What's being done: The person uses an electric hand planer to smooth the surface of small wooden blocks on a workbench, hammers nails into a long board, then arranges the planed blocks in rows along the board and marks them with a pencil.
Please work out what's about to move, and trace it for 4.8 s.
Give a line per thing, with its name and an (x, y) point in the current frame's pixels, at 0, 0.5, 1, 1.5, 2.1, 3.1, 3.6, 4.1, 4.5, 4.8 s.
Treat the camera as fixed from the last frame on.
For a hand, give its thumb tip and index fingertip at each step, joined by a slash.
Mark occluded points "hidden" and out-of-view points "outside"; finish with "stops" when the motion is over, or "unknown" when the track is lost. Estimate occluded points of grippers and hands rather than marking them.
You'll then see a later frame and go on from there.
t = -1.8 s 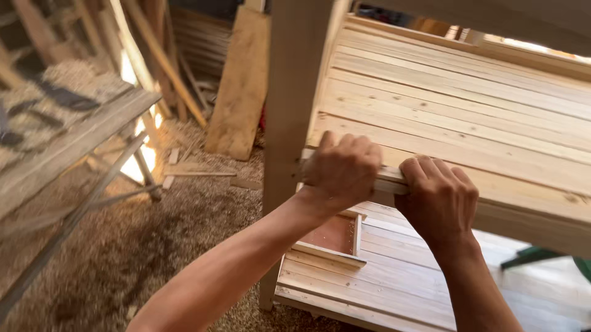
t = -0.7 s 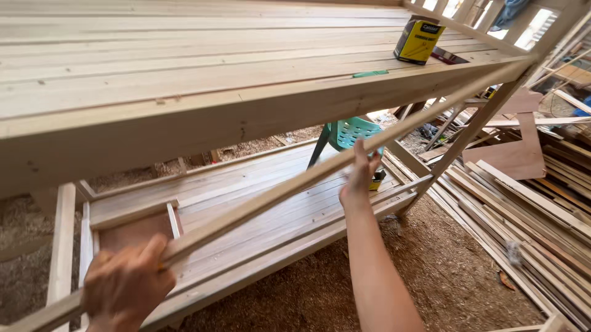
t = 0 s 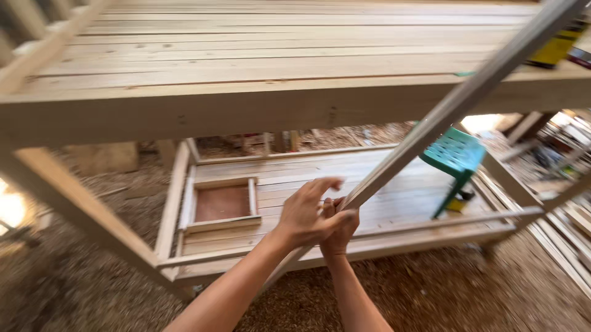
long thin wooden strip: (365, 191) (165, 150) outside outside outside outside outside outside outside outside
long thin wooden strip: (362, 186) (152, 153) outside hidden hidden outside outside outside outside outside
left hand: (353, 217)/(340, 183) (223, 195)/(220, 202) outside unknown
right hand: (328, 197)/(335, 203) (237, 234)/(238, 224) (41, 309)/(44, 298) outside outside outside outside outside outside outside

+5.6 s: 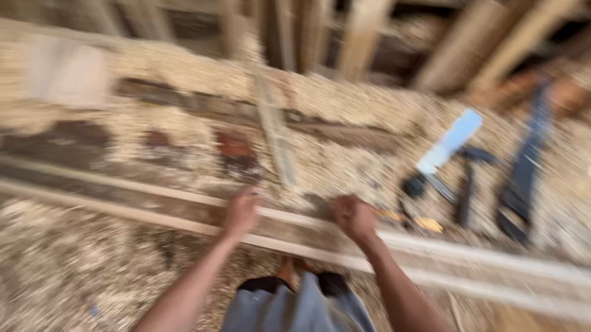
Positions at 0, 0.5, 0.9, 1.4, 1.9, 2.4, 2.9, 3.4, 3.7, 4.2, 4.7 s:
long thin wooden strip: (295, 219) (279, 204) (279, 204) (279, 204) (203, 199) (183, 196) (228, 228) stops
yellow pencil: hidden hidden (172, 127) (129, 140) (109, 188) (76, 179) (71, 158) (85, 164) (94, 168) (102, 220) (111, 165)
small planed wooden block: hidden hidden hidden (54, 95) (22, 155) (9, 157) (2, 164) outside stops
small planed wooden block: hidden hidden hidden hidden hidden hidden hidden hidden hidden (52, 177) (35, 192)
small planed wooden block: hidden hidden hidden (75, 86) (75, 86) (75, 86) (75, 86) (91, 87) (77, 139) (91, 194) (80, 202)
left hand: (260, 193)/(261, 185) (233, 155)/(240, 138) (102, 103)/(76, 86) (66, 120)/(41, 106) (30, 180)/outside (15, 183)/outside (9, 191)/outside (40, 103)/(11, 82) (54, 103)/(21, 72) (68, 205)/(58, 172) (55, 181)/(29, 145)
right hand: (333, 208)/(333, 201) (248, 177)/(238, 165) (167, 134)/(167, 134) (120, 144)/(129, 147) (104, 190)/(109, 183) (63, 184)/(76, 171) (57, 158)/(75, 153) (96, 112)/(111, 115) (83, 169)/(101, 168) (93, 219)/(114, 216) (83, 133)/(118, 131)

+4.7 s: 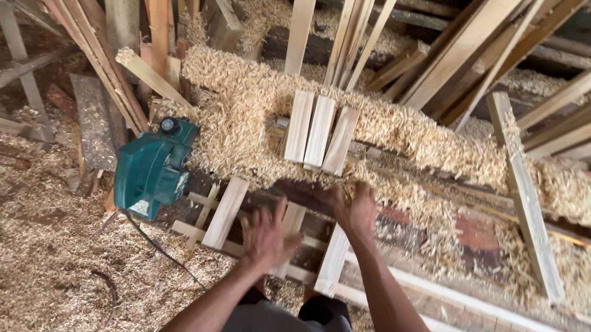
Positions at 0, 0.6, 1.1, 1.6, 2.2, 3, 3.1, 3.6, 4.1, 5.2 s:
yellow pencil: (345, 218) (361, 150) hidden hidden hidden hidden hidden hidden (562, 317) outside
small planed wooden block: (298, 126) (300, 129) (311, 142) (452, 257) (439, 299) outside outside outside stops
small planed wooden block: (341, 140) (348, 142) (348, 143) (491, 264) (530, 330) outside outside outside outside outside
small planed wooden block: hidden hidden hidden hidden (486, 276) (486, 276) (486, 276) (486, 276) (487, 255) outside
small planed wooden block: hidden hidden hidden hidden (492, 272) (492, 272) (492, 272) (492, 272) (491, 251) outside
left hand: (300, 231)/(278, 189) (313, 133)/(290, 132) (323, 141)/(326, 145) (469, 258)/(462, 255) (453, 299)/(428, 283) outside/(525, 301) outside/(537, 310) outside/(575, 318) (485, 272)/(461, 237) outside
right hand: (336, 185)/(356, 182) (333, 148)/(347, 152) (333, 146)/(335, 139) (470, 263)/(462, 254) (513, 330)/(528, 318) outside outside outside (544, 319)/(537, 303) outside

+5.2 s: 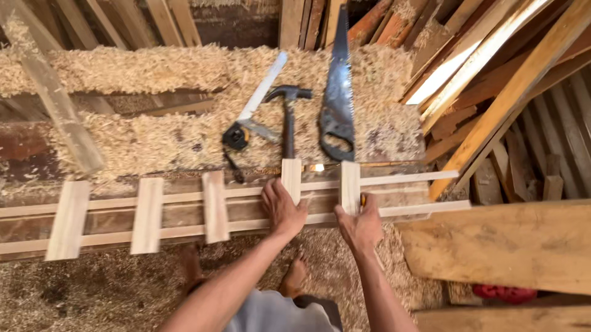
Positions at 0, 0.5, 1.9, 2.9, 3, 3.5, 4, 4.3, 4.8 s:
yellow pencil: (363, 199) (384, 204) (411, 190) hidden hidden hidden (253, 208) (229, 210) (260, 201)
small planed wooden block: (148, 216) (148, 216) (148, 216) (148, 216) (148, 216) (148, 216) (149, 201) (164, 198) (169, 194)
small planed wooden block: (215, 207) (215, 207) (215, 207) (215, 207) (215, 207) (215, 207) (215, 207) (218, 194) (248, 190)
small planed wooden block: (291, 184) (312, 185) (307, 184) (331, 182) (331, 183) (327, 183) (327, 190) stops
small planed wooden block: (350, 189) (370, 193) (412, 179) (410, 186) (410, 186) (390, 179) (392, 188) stops
left hand: (303, 202)/(279, 180) (327, 198)/(303, 169) (317, 198)/(288, 187) (340, 197)/(313, 173) (340, 197)/(313, 174) (341, 193)/(306, 172) (187, 209)/(149, 189) (181, 206)/(150, 189) (192, 204)/(156, 186)
right hand: (340, 208)/(360, 197) (361, 210)/(384, 198) (400, 195)/(417, 175) (351, 158)/(350, 146) (365, 165)/(371, 149) (376, 193)/(400, 173) (240, 214)/(249, 194) (214, 217)/(237, 196) (241, 207)/(266, 189)

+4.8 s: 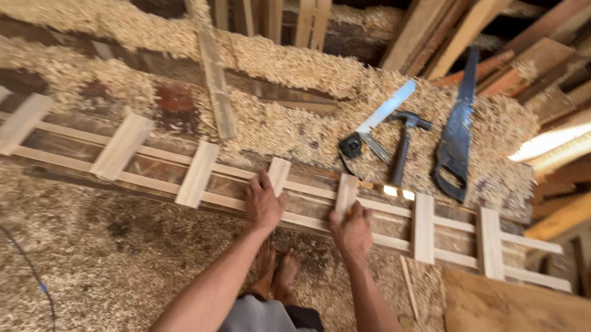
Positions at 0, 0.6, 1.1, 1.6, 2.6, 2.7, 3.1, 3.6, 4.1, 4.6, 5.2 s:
yellow pencil: (349, 213) (252, 188) (170, 167) (149, 158) (91, 146) (85, 144) (61, 139) (47, 133) (34, 127) (37, 130) (47, 133)
small planed wooden block: hidden outside outside outside outside outside outside (7, 114) (6, 112) (11, 116) (22, 121)
small planed wooden block: (22, 124) (22, 124) (22, 124) (22, 124) (52, 123) (46, 120) (41, 122) (30, 128) stops
small planed wooden block: hidden hidden hidden (102, 138) (84, 132) (73, 136) stops
small planed wooden block: (123, 147) (123, 147) (125, 143) (131, 138) (145, 156) stops
small planed wooden block: (198, 173) (209, 162) (205, 174) stops
left hand: (287, 195)/(261, 169) (229, 180)/(206, 154) (109, 125)/(127, 127) (129, 133)/(137, 140) (66, 140)/(51, 112) (53, 127)/(35, 104) (21, 132)/(6, 107) outside outside outside outside
right hand: (331, 213)/(355, 204) (263, 192)/(289, 169) (151, 163)/(177, 159) (134, 162)/(154, 159) (94, 152)/(127, 133) (64, 141)/(90, 127) (43, 147)/(75, 120) (11, 136)/(49, 118) (14, 133)/(45, 120) (17, 137)/(49, 121) (24, 142)/(61, 124)

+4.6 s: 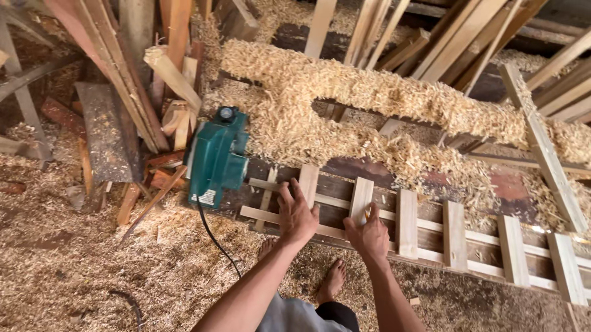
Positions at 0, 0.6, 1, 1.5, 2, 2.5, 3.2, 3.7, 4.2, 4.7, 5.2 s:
yellow pencil: (368, 213) (373, 215) (366, 213) (409, 238) (429, 244) (448, 250) (511, 268) (561, 283) (544, 277) (561, 288) outside
small planed wooden block: (307, 189) (307, 191) (301, 190) (294, 193) stops
small planed wooden block: (360, 204) (366, 207) (358, 205) (359, 209) (350, 202) (344, 208) stops
small planed wooden block: (513, 251) (513, 251) (513, 251) (513, 251) (513, 251) (513, 251) (509, 247) (519, 251) (510, 245) (523, 247) (588, 271)
small planed wooden block: (567, 267) (567, 267) (567, 267) (567, 267) (567, 267) (567, 267) (567, 267) (564, 266) (553, 260) (571, 264) outside
left hand: (318, 206)/(290, 179) (317, 207)/(289, 180) (311, 207)/(284, 179) (360, 224)/(348, 191) (352, 224)/(342, 194) (405, 237)/(392, 206) (450, 251)/(450, 220) (505, 270)/(495, 235) (500, 269)/(486, 234) (509, 269)/(506, 234) (561, 283)/(555, 246)
right hand: (349, 220)/(370, 202) (355, 225)/(379, 204) (349, 222)/(372, 200) (397, 237)/(414, 231) (411, 236)/(434, 230) (437, 255)/(453, 245) (489, 263)/(513, 262) (540, 281)/(563, 278) (539, 280)/(545, 281) (547, 286)/(562, 283) outside

